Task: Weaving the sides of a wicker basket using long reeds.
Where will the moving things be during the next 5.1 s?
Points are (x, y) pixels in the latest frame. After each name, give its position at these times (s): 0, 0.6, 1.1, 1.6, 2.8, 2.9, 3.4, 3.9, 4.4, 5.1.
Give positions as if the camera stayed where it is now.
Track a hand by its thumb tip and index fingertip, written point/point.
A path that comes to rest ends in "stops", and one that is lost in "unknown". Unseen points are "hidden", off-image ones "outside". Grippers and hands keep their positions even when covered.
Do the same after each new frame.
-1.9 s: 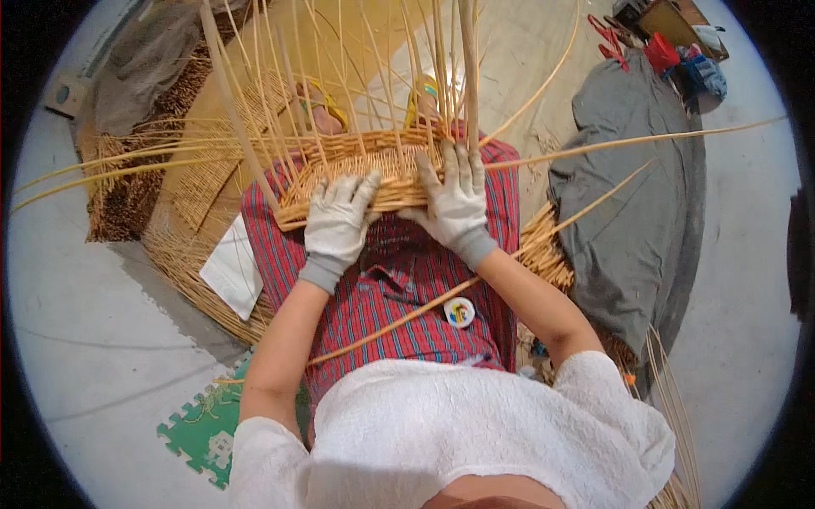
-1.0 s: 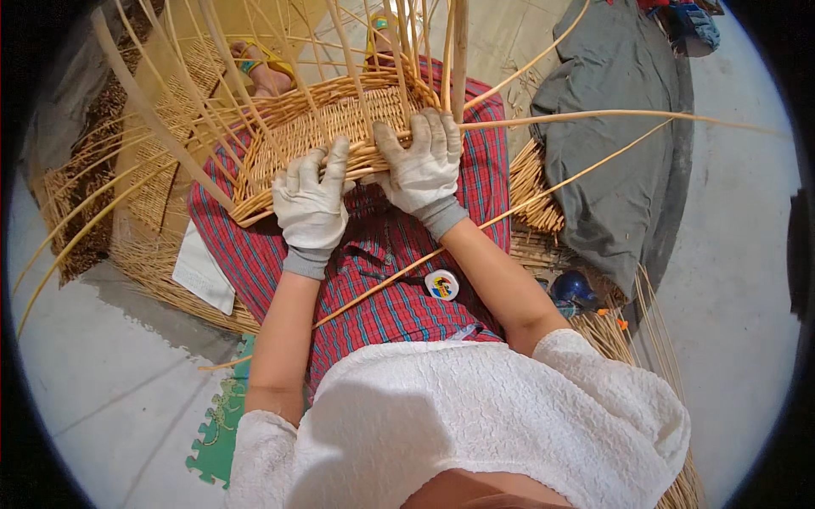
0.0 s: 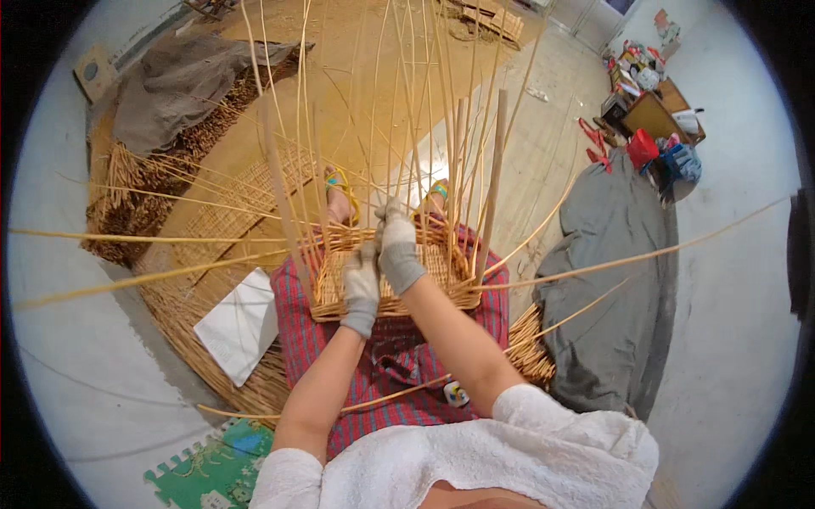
wicker basket with upright stakes: (397, 271) (381, 268) (380, 273) (371, 276) (384, 270) (384, 267) (380, 269) (404, 270) (368, 273) (395, 278)
long weaving reed: (446, 378) (446, 378) (446, 378) (429, 354) (499, 289) (513, 265) (509, 245) (525, 249) (506, 248) hidden
left hand: (371, 239)/(377, 249) (367, 250)/(372, 261) (393, 300)/(370, 272) (376, 386)/(371, 379) (375, 285)/(378, 290) (384, 288)/(383, 291) (377, 286)/(375, 291) (376, 266)/(364, 252) (416, 276)/(415, 287) (339, 295)/(336, 286)
right hand: (386, 196)/(372, 209) (374, 162)/(362, 176) (428, 196)/(459, 166) (428, 280)/(414, 284) (459, 291)/(463, 289) (452, 274)/(455, 270) (474, 273)/(460, 257) (480, 266)/(485, 263) (417, 241)/(445, 198) (491, 318)/(482, 312)

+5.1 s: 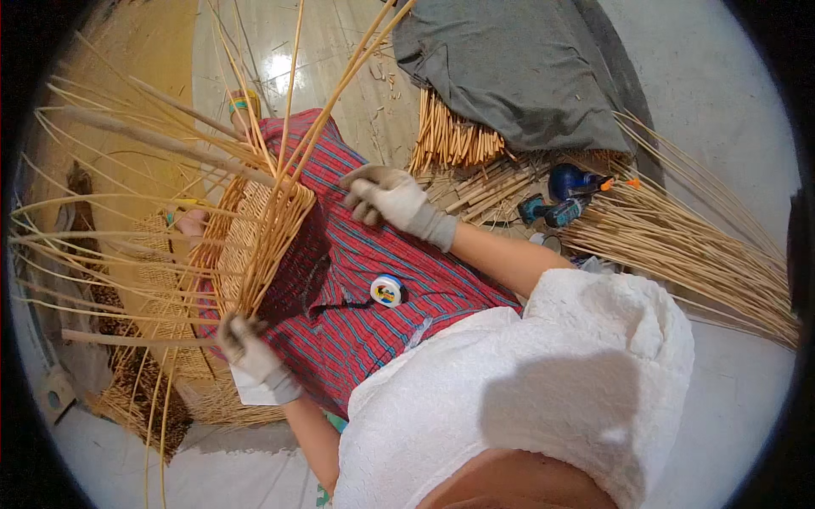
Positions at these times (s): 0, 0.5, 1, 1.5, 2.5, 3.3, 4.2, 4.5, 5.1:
wicker basket with upright stakes: (259, 242) (251, 251) (251, 251) (251, 251) (251, 251) (234, 259) (250, 242) (240, 251) (240, 257)
long weaving reed: hidden hidden (407, 141) (355, 75) (294, 230) (331, 219) (117, 269) (192, 148) (348, 98)
long weaving reed: hidden hidden (404, 154) (369, 81) (372, 134) (363, 210) (385, 191) stops
left hand: (236, 316)/(231, 310) (366, 282)/(365, 270) (353, 236)/(366, 231) (266, 407)/(256, 404) (281, 348)/(279, 337) (221, 337)/(207, 335) (240, 291)/(239, 288) (243, 288)/(247, 290) (229, 267)/(228, 261)
right hand: (355, 186)/(344, 187) (420, 148)/(432, 155) (404, 212)/(386, 233) (284, 249)/(276, 256) (295, 252)/(290, 242) (303, 244)/(302, 229) (131, 289)/(109, 272) (257, 203)/(265, 216) (286, 179)/(288, 171)

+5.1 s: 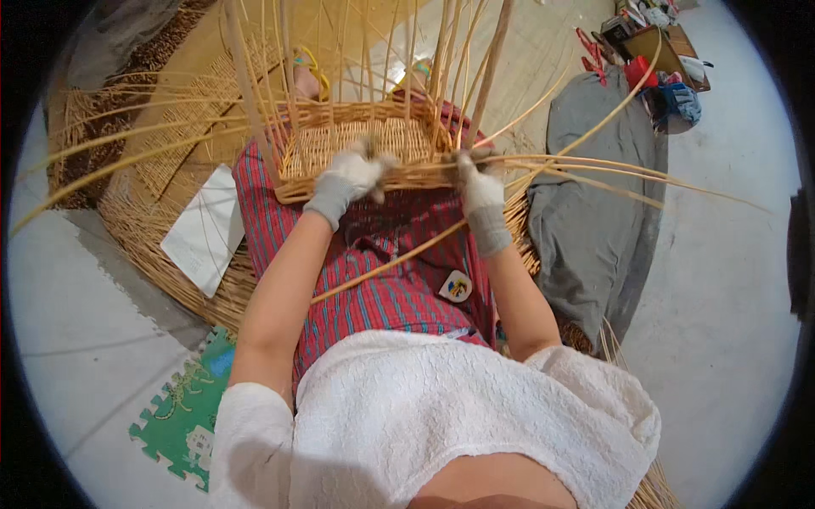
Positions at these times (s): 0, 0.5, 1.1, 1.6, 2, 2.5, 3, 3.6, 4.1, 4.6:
wicker basket with upright stakes: (365, 150) (355, 155) (382, 156) (374, 156) (373, 148) stops
small blue and white tape measure: (455, 286) (455, 286) (455, 286) (455, 286) (455, 286) (458, 282) (374, 176) outside outside outside
long weaving reed: (548, 169) (490, 137) (576, 171) hidden hidden hidden hidden hidden hidden hidden
long weaving reed: (458, 227) (458, 227) (458, 227) (458, 227) (434, 182) (445, 158) (418, 265) stops
left hand: (367, 144)/(361, 141) (388, 161)/(381, 167) (388, 122)/(377, 108) (442, 148)/(430, 154) (439, 240)/(430, 212) (383, 200)/(397, 183) (362, 172)/(361, 147) outside outside outside
right hand: (463, 156)/(468, 154) (449, 115)/(458, 94) (521, 153)/(520, 154) (463, 73)/(471, 43) (455, 259)/(449, 245) (431, 296)/(439, 272) (361, 199)/(354, 134) outside outside outside

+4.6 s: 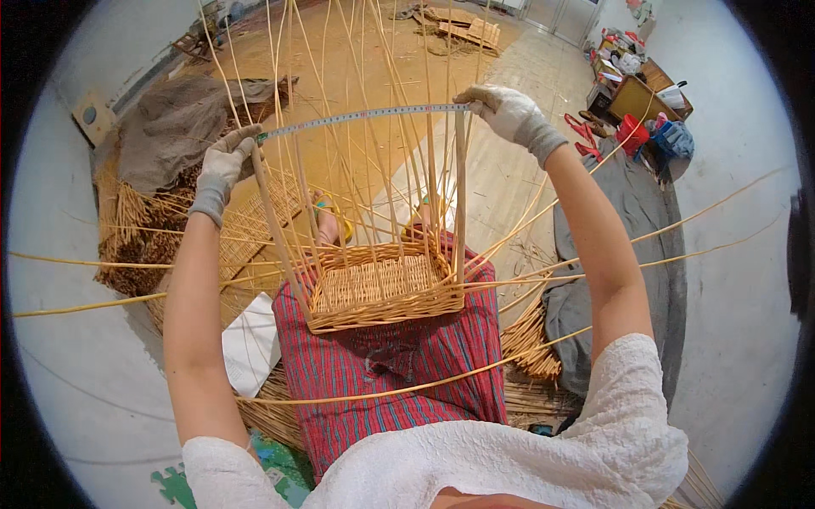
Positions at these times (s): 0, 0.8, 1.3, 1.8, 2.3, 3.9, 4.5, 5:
wicker basket with upright stakes: (382, 285) (382, 285) (382, 285) (382, 285) (382, 285) (372, 300) (367, 297) (319, 308)
small blue and white tape measure: (476, 107) (472, 108) (475, 95) (477, 104) (461, 146) (449, 379) (449, 379) hidden
left hand: (251, 137)/(258, 129) (259, 131)/(265, 125) (261, 125)/(265, 127) (248, 140)/(256, 131) (246, 164)/(239, 149) (448, 314)/(445, 255) (449, 315)/(445, 256) (428, 298)/(421, 282)
right hand: (470, 106)/(461, 101) (488, 98)/(485, 84) (501, 94)/(489, 85) (472, 103)/(462, 93) (454, 149)/(447, 134) (502, 251)/(505, 250) (517, 276)/(524, 264) (430, 314)/(413, 303)

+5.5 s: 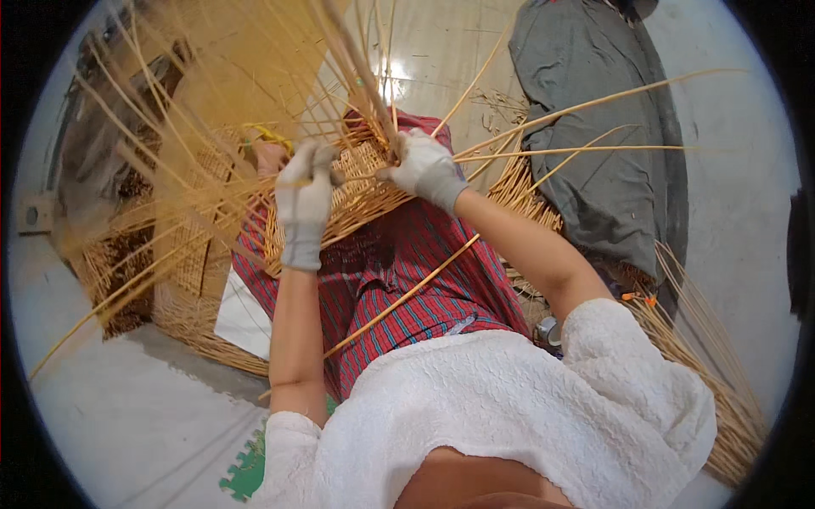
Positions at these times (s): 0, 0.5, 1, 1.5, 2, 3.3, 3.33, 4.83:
wicker basket with upright stakes: (350, 191) (352, 182) (304, 202) (304, 202) (308, 194) (305, 204) (306, 202) (323, 193)
long weaving reed: (446, 265) (446, 265) (379, 260) (391, 288) (405, 405) (423, 158) (421, 153) (455, 117)
left hand: (315, 140)/(322, 149) (341, 38)/(354, 42) (289, 327)/(288, 322) (232, 289)/(220, 277) (260, 276)/(260, 257) (290, 251)/(279, 242) (291, 251)/(279, 243) (300, 200)/(304, 210)
right hand: (381, 172)/(396, 145) (387, 149)/(393, 141) (373, 204)/(372, 190) (301, 303)/(287, 314) (308, 394)/(304, 383) (364, 186)/(368, 179) (361, 185)/(364, 178) (389, 155)/(393, 149)

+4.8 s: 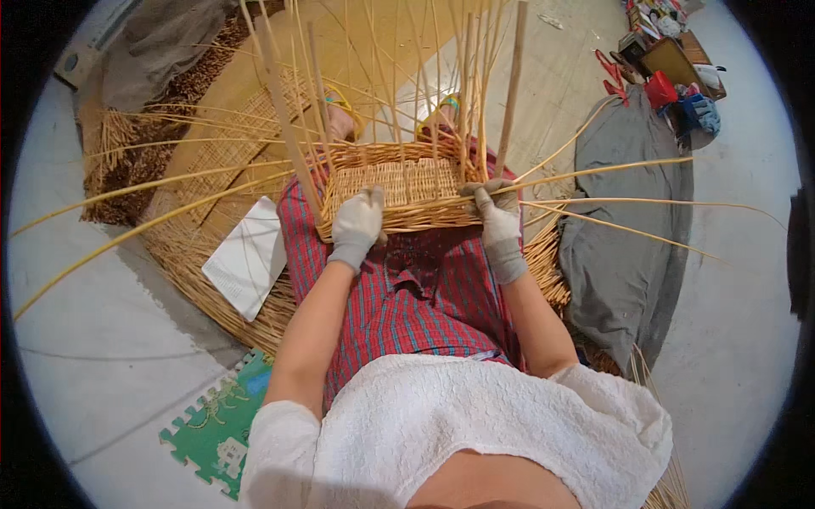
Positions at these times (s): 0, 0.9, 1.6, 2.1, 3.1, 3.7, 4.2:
wicker basket with upright stakes: (405, 187) (404, 186) (397, 191) (403, 192) (411, 181) (383, 169) (369, 174)
small blue and white tape measure: hidden hidden hidden hidden (415, 261) (393, 245) (579, 145)
long weaving reed: (548, 179) (562, 188) (475, 129) (563, 212) hidden hidden hidden
left hand: (381, 183)/(371, 193) (400, 196)/(390, 202) (433, 192)/(424, 201) (442, 189)/(435, 197) (351, 174)/(345, 168) (461, 183)/(479, 130) (505, 185)/(510, 66)
right hand: (479, 183)/(485, 180) (488, 186)/(485, 180) (448, 128)/(450, 87) (504, 221)/(500, 215) (421, 266)/(419, 264) (382, 248)/(380, 233) (559, 142)/(560, 129)

